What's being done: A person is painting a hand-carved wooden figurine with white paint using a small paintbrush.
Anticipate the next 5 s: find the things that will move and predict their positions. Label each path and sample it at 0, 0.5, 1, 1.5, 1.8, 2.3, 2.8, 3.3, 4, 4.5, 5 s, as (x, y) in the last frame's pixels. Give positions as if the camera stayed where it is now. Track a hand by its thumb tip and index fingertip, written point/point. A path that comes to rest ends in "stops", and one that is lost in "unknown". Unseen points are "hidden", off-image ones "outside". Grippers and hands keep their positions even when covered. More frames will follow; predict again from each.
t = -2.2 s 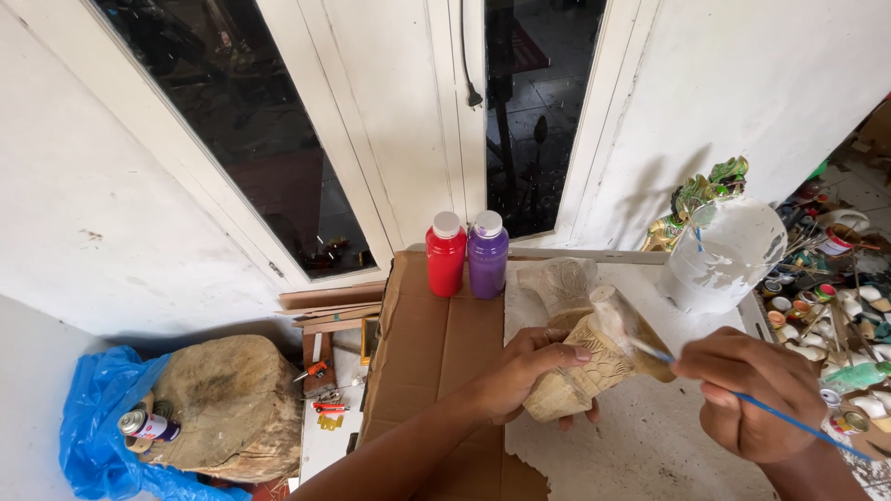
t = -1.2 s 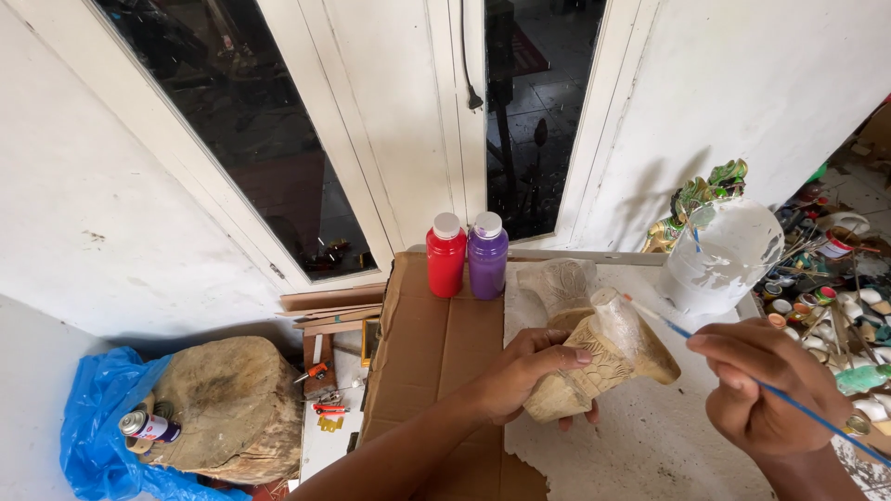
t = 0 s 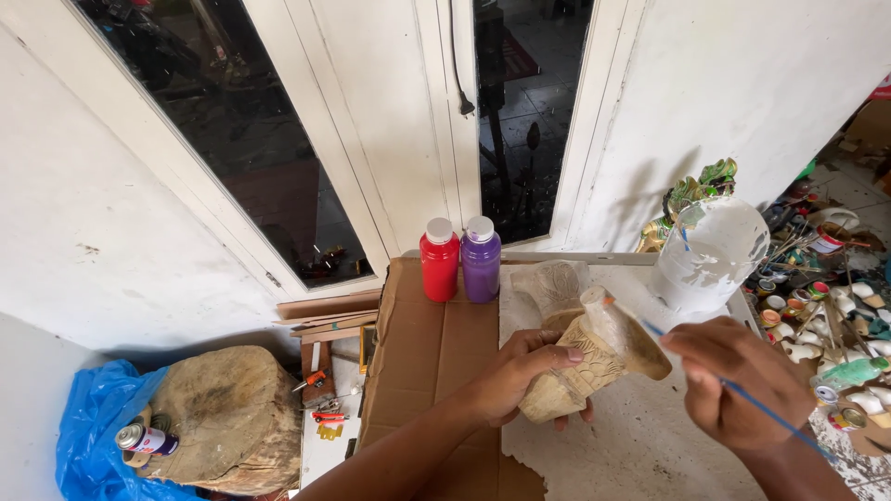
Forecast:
carved wooden figurine, partly painted white: (588, 358) (583, 342) (557, 315) (556, 317) (562, 311) (574, 320) (589, 345) (590, 348) (589, 347) (591, 351) (592, 354)
small blue paintbrush: (724, 381) (829, 261) (771, 242) (822, 259) (743, 362) (749, 361) (757, 340) (748, 327) (759, 325) (754, 293) (776, 314)
left hand: (582, 358)/(600, 360) (583, 369)/(600, 326) (553, 339)/(566, 298) (553, 337)/(555, 304) (562, 327)/(557, 314) (571, 336)/(565, 323) (584, 355)/(594, 341) (587, 362)/(596, 350) (585, 357)/(591, 350) (587, 366)/(592, 361) (584, 367)/(592, 370)
right hand: (699, 368)/(673, 336) (867, 271)/(833, 270) (751, 241)/(767, 257) (794, 241)/(790, 243) (720, 350)/(712, 334) (727, 353)/(704, 324) (746, 337)/(712, 324) (736, 325)/(699, 315) (752, 319)/(717, 332) (764, 295)/(718, 290) (796, 292)/(753, 324)

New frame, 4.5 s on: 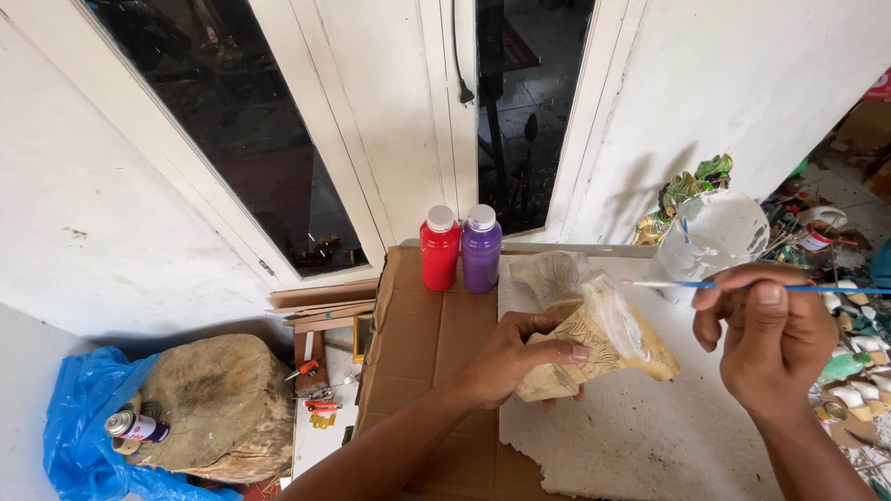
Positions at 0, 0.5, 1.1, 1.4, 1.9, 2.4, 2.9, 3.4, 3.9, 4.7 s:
carved wooden figurine, partly painted white: (592, 342) (593, 345) (595, 349) (595, 349) (596, 350) (588, 331) (573, 308) stops
small blue paintbrush: (756, 287) (778, 307) (755, 287) (766, 310) (754, 336) (758, 356) (723, 376) (709, 374) (703, 364) (711, 357)
left hand: (588, 357)/(592, 353) (585, 358)/(592, 361) (588, 363)/(595, 368) (591, 362)/(592, 368) (590, 363)/(592, 367) (581, 345)/(586, 345) (561, 314)/(580, 329) (558, 310)/(581, 327) (556, 309)/(578, 322) (569, 322)/(571, 320)
right hand: (767, 289)/(720, 284) (799, 286)/(755, 317) (770, 291)/(728, 288) (792, 309)/(742, 310) (754, 336)/(710, 318) (740, 352)/(709, 351) (703, 368)/(674, 342) (682, 362)/(657, 346) (691, 356)/(657, 332) (704, 356)/(670, 323)

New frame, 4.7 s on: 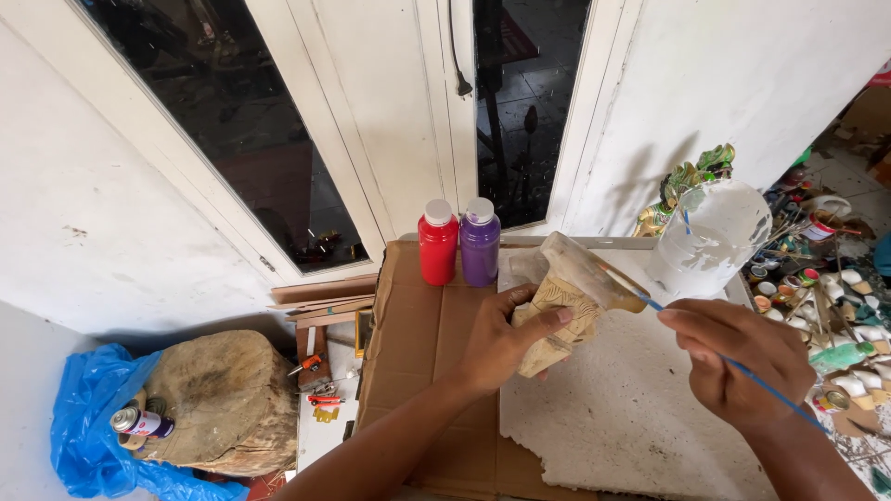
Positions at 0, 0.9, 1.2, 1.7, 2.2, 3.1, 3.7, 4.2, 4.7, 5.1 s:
carved wooden figurine, partly painted white: (574, 301) (576, 305) (575, 304) (576, 306) (582, 317) (570, 308) (565, 303) (572, 299) (558, 286) (560, 288)
small blue paintbrush: (713, 348) (693, 356) (711, 346) (767, 348) (769, 309) (838, 256) (776, 226) (749, 298) (717, 231) (728, 244)
left hand: (569, 314)/(571, 312) (573, 320)/(572, 316) (573, 322)/(572, 313) (567, 321)/(571, 313) (571, 333)/(574, 305) (551, 319)/(564, 325) (545, 314)/(558, 307) (553, 312)/(548, 283) (542, 297)/(541, 278) (544, 298)/(539, 276)
right hand: (705, 347)/(671, 315) (677, 347)/(647, 324) (697, 341)/(665, 314) (756, 340)/(720, 333) (768, 306)/(727, 313) (849, 253)/(828, 247) (754, 220)/(781, 270) (748, 296)/(721, 284) (678, 230)/(672, 241) (725, 236)/(688, 246)

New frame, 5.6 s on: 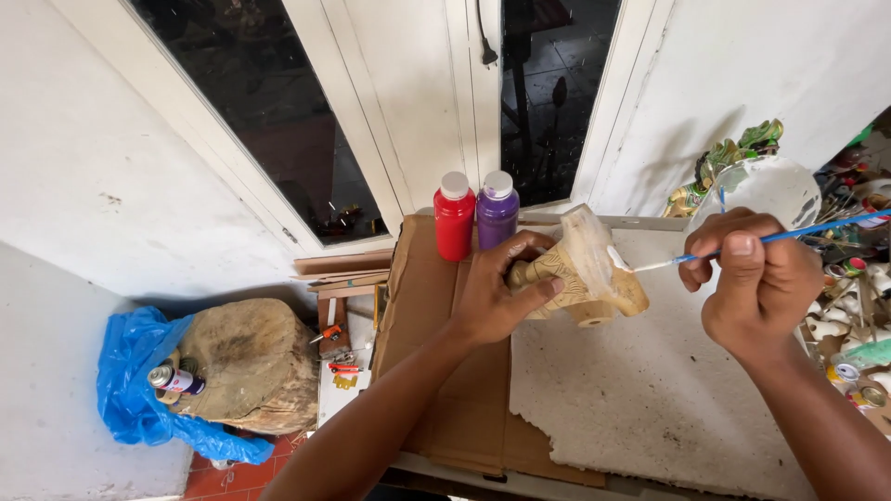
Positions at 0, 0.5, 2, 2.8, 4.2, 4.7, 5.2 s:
carved wooden figurine, partly painted white: (576, 269) (581, 272) (585, 282) (586, 283) (571, 259) (567, 252) (561, 246)
small blue paintbrush: (760, 241) (754, 246) (762, 247) (743, 243) (719, 289) (694, 308) (683, 319)
left hand: (562, 281)/(557, 251) (567, 283)/(561, 254) (567, 292)/(565, 260) (567, 297)/(566, 263) (558, 272)/(549, 252) (556, 267)/(549, 250) (550, 253)/(544, 237)
right hand: (737, 233)/(708, 255) (728, 239)/(695, 246) (727, 240)/(694, 244) (711, 234)/(676, 239) (683, 279)/(655, 278) (661, 302)/(633, 282) (646, 299)/(625, 281)

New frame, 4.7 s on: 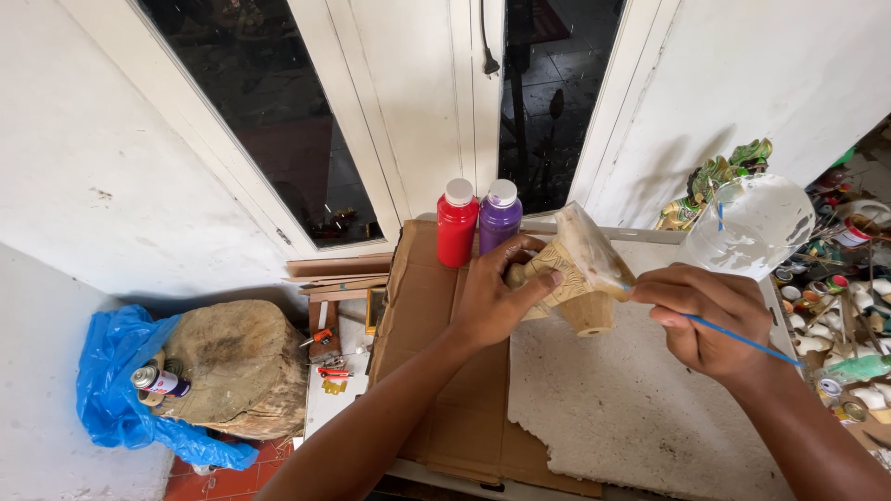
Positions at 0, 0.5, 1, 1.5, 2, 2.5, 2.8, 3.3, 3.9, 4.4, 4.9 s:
carved wooden figurine, partly painted white: (571, 260) (565, 254) (562, 251) (563, 252) (564, 251) (574, 257) (579, 264) (584, 269) (592, 279) stops
small blue paintbrush: (696, 319) (685, 329) (676, 322) (678, 324) (684, 322) (699, 303) (693, 289) (736, 286) (716, 288) (716, 291) (757, 293)
left hand: (559, 275)/(552, 258) (554, 261)/(548, 245) (552, 259)/(549, 247) (552, 258)/(550, 245) (552, 259)/(552, 247) (564, 271)/(555, 254) (566, 276)/(557, 255) (571, 284)/(561, 259) (577, 295)/(568, 265) stops
right hand: (664, 312)/(636, 292) (649, 309)/(629, 290) (644, 304)/(633, 295) (644, 312)/(634, 298) (651, 308)/(640, 297) (668, 293)/(645, 282) (673, 268)/(641, 264) (698, 272)/(667, 282) (692, 268)/(656, 257) (684, 270)/(651, 259) (719, 280)/(682, 261)

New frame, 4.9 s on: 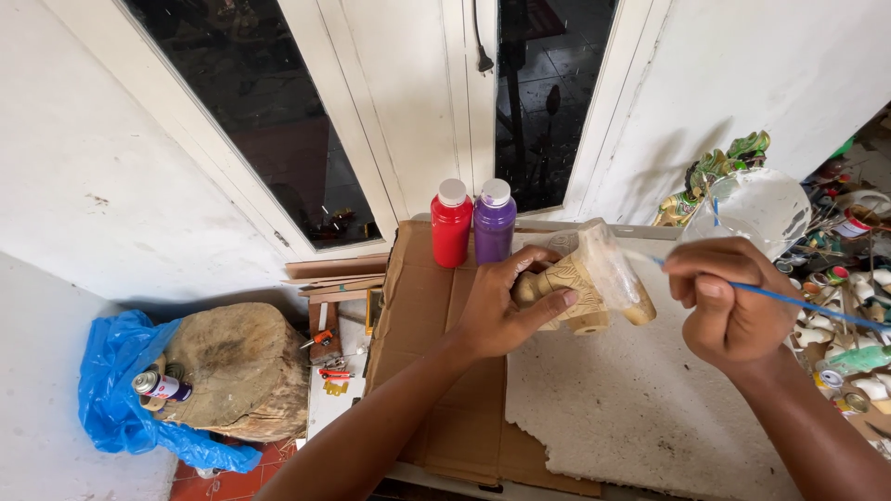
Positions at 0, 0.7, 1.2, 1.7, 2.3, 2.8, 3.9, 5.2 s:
carved wooden figurine, partly painted white: (586, 280) (582, 276) (577, 271) (575, 264) (581, 269) (577, 268) stops
small blue paintbrush: (752, 289) (703, 319) (684, 330) (727, 322) (775, 291) (776, 278) (800, 191) (788, 198)
left hand: (573, 297)/(563, 267) (571, 293)/(562, 264) (568, 289)/(559, 263) (565, 279)/(556, 258) (567, 286)/(561, 263) (562, 283)/(559, 268) (582, 309)/(560, 255) (583, 308)/(560, 252)
right hand: (713, 277)/(676, 259) (670, 308)/(642, 283) (649, 315)/(634, 305) (688, 300)/(665, 290) (736, 276)/(698, 272) (741, 275)/(720, 299) (779, 198)/(784, 207) (757, 204)/(788, 209)

